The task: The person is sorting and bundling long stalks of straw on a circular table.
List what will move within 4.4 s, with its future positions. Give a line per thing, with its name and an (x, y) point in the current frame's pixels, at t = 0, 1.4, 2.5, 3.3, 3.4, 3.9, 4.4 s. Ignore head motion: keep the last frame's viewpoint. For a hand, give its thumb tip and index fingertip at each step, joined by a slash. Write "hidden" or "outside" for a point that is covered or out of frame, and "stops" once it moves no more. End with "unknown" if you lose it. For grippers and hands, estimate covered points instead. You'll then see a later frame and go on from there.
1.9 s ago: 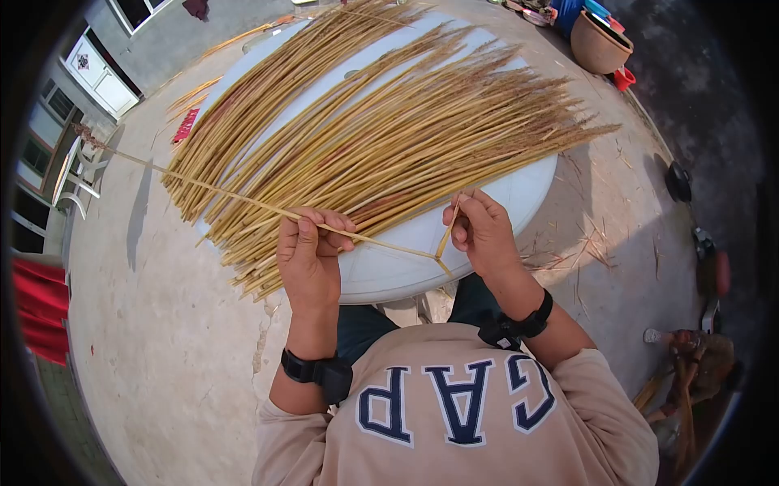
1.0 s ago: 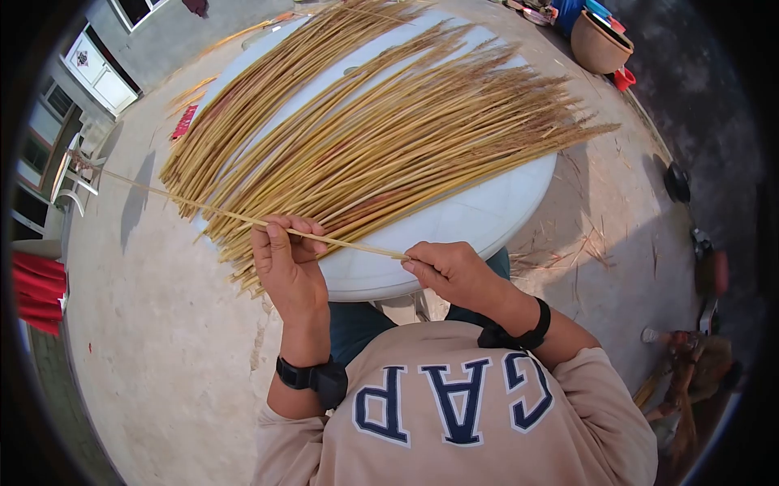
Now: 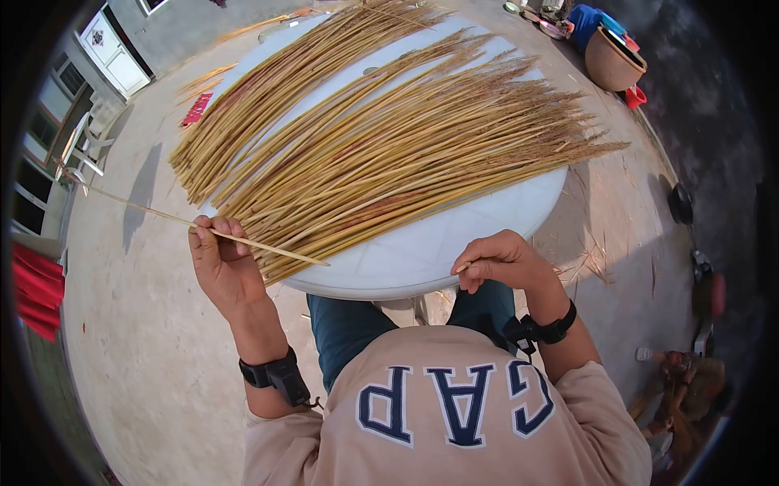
small bundle of straw stalks: hidden hidden hidden hidden hidden (499, 158) (524, 239)
left hand: (198, 227)/(207, 225) (327, 198)/(331, 191) (150, 265)/(165, 251) (390, 244)/(384, 238) (375, 235)/(370, 228) (406, 233)/(403, 228) (418, 240)/(416, 230)
right hand: (474, 258)/(462, 265) (462, 213)/(456, 215) (410, 233)/(405, 217) (472, 233)/(470, 227) (474, 232)/(472, 227) (463, 242)/(463, 224) (529, 214)/(512, 224)

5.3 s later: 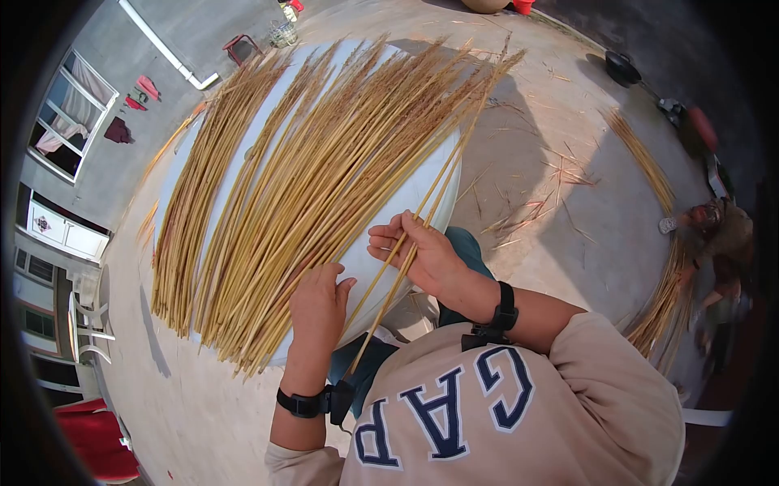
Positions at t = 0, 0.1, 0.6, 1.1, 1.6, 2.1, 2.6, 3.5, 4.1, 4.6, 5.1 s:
small bundle of straw stalks: (428, 216) (425, 212) (422, 218) (410, 216) (425, 214) (425, 204) (412, 209) stops
left hand: (346, 282)/(339, 276) (333, 282)/(322, 279) (323, 284)/(316, 279) (328, 294)/(318, 281) (297, 288)/(288, 288) (276, 284)/(270, 280) (291, 248)/(286, 246) (351, 283)/(342, 283) (251, 287)/(243, 262) (299, 209)/(295, 205) (311, 217)/(301, 215)
right hand: (408, 212)/(389, 225) (412, 212)/(395, 223) (406, 214)/(383, 226) (400, 214)/(386, 228) (424, 191)/(410, 204) (432, 167)/(417, 179) (407, 183)/(397, 194) (402, 187)/(388, 195) (415, 181)/(403, 191) (412, 183)/(400, 193) (410, 182)/(397, 193)

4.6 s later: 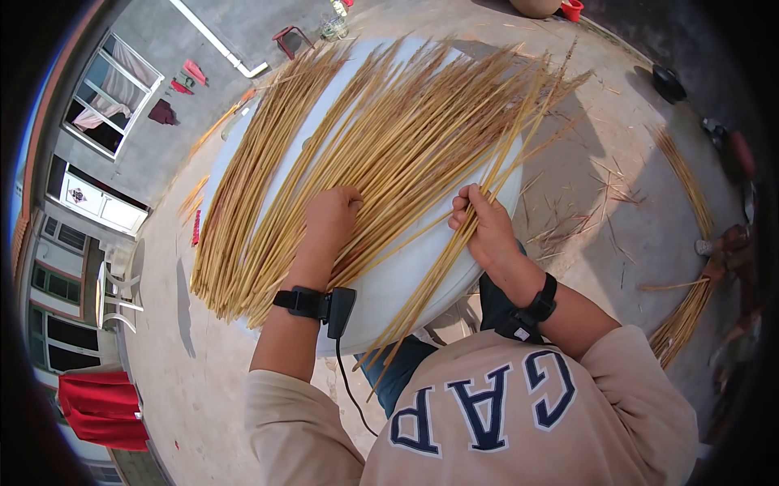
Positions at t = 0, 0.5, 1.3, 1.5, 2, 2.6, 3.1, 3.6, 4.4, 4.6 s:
small bundle of straw stalks: (477, 207) (475, 207) (471, 211) (468, 209) (472, 196) (470, 203) (475, 206) (482, 213) (450, 231) (450, 227)
large pile of straw stalks: (368, 166) (368, 166) (368, 166) (368, 166) (368, 166) (368, 166) (367, 166) (347, 174) (325, 200) (326, 203)
left hand: (361, 202)/(356, 197) (371, 211)/(360, 208) (356, 225)/(347, 227) (395, 252)/(387, 253) (413, 260)/(402, 262) (432, 262)/(421, 260) (369, 240)/(368, 209) (358, 241)/(349, 208) (292, 310)/(287, 303) (293, 310)/(286, 302)
right hand: (477, 187)/(464, 195) (476, 185)/(462, 195) (469, 187)/(456, 195) (465, 187)/(453, 192) (465, 187)/(454, 193) (459, 197)/(449, 201) (470, 188)/(461, 193) (474, 188)/(467, 192) (464, 176)/(456, 181) (463, 177)/(455, 182)

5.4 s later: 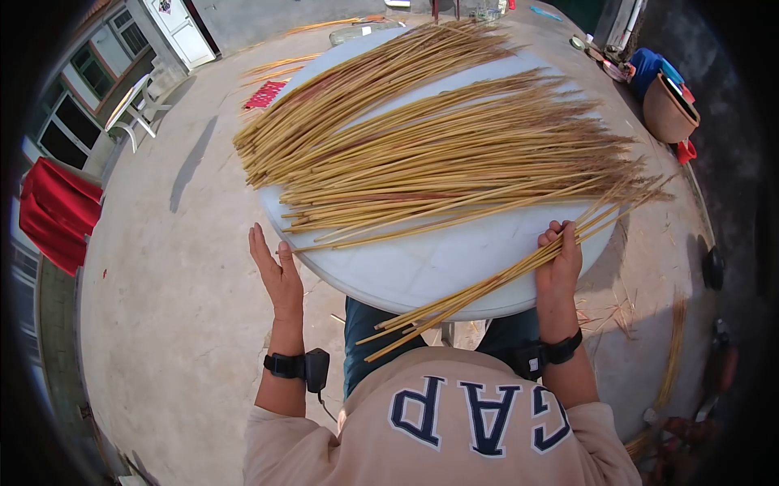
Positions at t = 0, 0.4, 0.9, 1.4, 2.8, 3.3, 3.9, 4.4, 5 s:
small bundle of straw stalks: (542, 255) (539, 245) (561, 250) hidden (575, 241) (556, 249) (553, 250) (555, 247) (536, 262)
large pile of straw stalks: (453, 158) (461, 157) (488, 155) (468, 154) (464, 147) stops
left hand: (279, 240)/(253, 222) (293, 238)/(265, 215) (330, 234)/(310, 206) (426, 220)/(429, 208) (473, 262)/(487, 244) (481, 274)/(490, 256) (411, 197)/(416, 186) (439, 229)/(441, 223) (428, 230)/(434, 221)

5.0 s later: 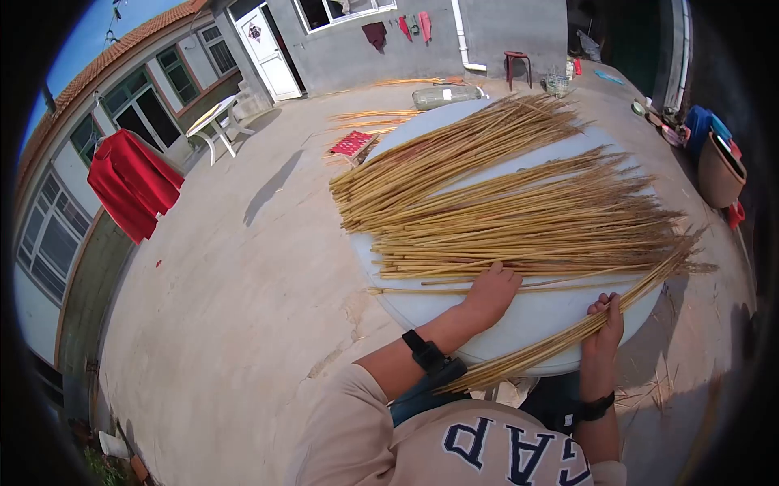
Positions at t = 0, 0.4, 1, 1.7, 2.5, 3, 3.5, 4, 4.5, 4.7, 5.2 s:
small bundle of straw stalks: (584, 328) (617, 322) (614, 308) (614, 308) (612, 309) (603, 305) (596, 317) stops
large pile of straw stalks: (517, 228) (517, 228) (517, 228) (517, 228) (517, 228) (517, 228) (517, 228) (534, 220) (537, 217) stops
left hand: (498, 293)/(504, 286) (526, 300)/(527, 298) (504, 268)/(504, 267) (495, 259)/(490, 260) (544, 323)/(559, 305) (538, 324)/(555, 299) (536, 333)/(561, 301) (517, 308)/(527, 258) (507, 285)/(533, 265) (496, 258)/(513, 245) (517, 278)/(528, 273)
right hand: (612, 291)/(605, 292) (633, 306)/(626, 305) (618, 296)/(609, 296) (617, 295)/(608, 296) (618, 297)/(608, 291) (633, 303)/(611, 290) (627, 299)/(616, 300) (622, 293)/(611, 298) stops

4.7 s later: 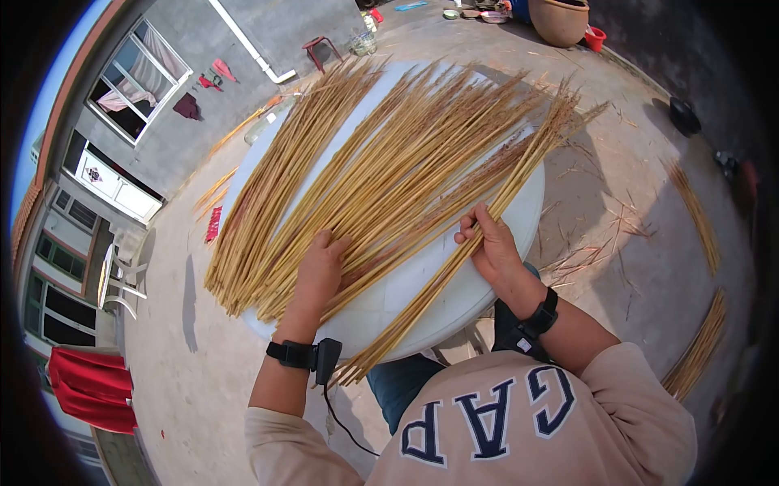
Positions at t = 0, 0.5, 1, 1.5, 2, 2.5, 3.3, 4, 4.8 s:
left hand: (342, 259)/(349, 236) (372, 262)/(380, 250) (398, 234)/(395, 230) (366, 206)/(363, 203) (356, 230)/(356, 223) (334, 233)/(337, 222) (309, 255)/(302, 268) (429, 281)/(432, 273) (419, 298)/(416, 283)

